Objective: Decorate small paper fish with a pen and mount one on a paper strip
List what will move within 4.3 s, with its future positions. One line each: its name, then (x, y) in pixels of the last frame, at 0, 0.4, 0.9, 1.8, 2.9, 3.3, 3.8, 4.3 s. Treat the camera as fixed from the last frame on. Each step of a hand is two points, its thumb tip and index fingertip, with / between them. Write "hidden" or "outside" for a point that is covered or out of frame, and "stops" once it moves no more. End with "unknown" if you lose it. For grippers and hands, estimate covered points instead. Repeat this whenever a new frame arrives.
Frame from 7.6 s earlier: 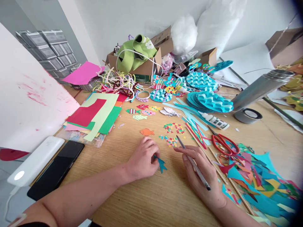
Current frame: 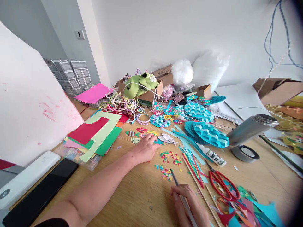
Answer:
clear pen with black tip: (184, 199) (184, 201) (185, 206) (164, 208) (190, 198) (187, 199) (178, 205) (190, 200)
orange paper fish: hidden (146, 160) (143, 159) (151, 182) (157, 183) stops
left hand: (155, 148)/(158, 148) (160, 145)/(159, 149) (139, 157)/(145, 159) (143, 200)/(149, 196) (151, 206)/(160, 194) (153, 205)/(160, 194) (154, 206)/(160, 193) (154, 208)/(161, 194)
right hand: (176, 195)/(172, 193) (175, 196)/(171, 193) (176, 198)/(171, 194) (160, 205)/(149, 195) (177, 192)/(172, 189) (176, 191)/(174, 187) (169, 198)/(163, 190) (174, 189)/(175, 191)

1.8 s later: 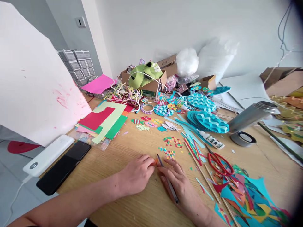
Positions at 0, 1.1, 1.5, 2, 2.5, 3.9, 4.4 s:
clear pen with black tip: (168, 178) (190, 169) (188, 171) (180, 175) (190, 171) (187, 174) (186, 175)
orange paper fish: (156, 162) (160, 163) (161, 164) (161, 164) (161, 163) (161, 168) (160, 168)
left hand: (149, 173)/(155, 171) (156, 178)/(164, 170) (158, 177)/(163, 169) (159, 177)/(164, 169) (159, 179)/(165, 170) (157, 177)/(164, 172) (157, 178)/(163, 172)
right hand: (164, 177)/(155, 169) (179, 165)/(175, 163) (178, 166)/(176, 163) (172, 171)/(167, 165) (177, 163)/(177, 166) (173, 167)/(176, 172) (173, 167)/(176, 174)

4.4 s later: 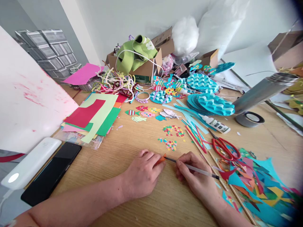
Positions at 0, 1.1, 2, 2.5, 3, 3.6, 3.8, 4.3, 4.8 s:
left hand: (159, 173)/(165, 165) (159, 173)/(166, 164) (159, 172)/(165, 164) (160, 173)/(166, 165) (159, 173)/(166, 164) (166, 179)/(169, 161) stops

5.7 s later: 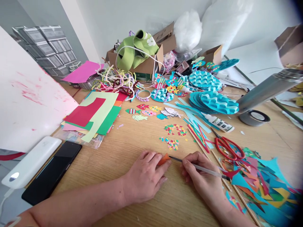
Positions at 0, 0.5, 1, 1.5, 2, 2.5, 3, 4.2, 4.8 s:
left hand: (167, 179)/(171, 162) (166, 178)/(168, 161) (166, 178)/(168, 161) (167, 179)/(169, 161) (166, 179)/(169, 161) (167, 179)/(168, 161) (167, 180)/(168, 161) (167, 179)/(169, 161) (159, 169)/(166, 164)

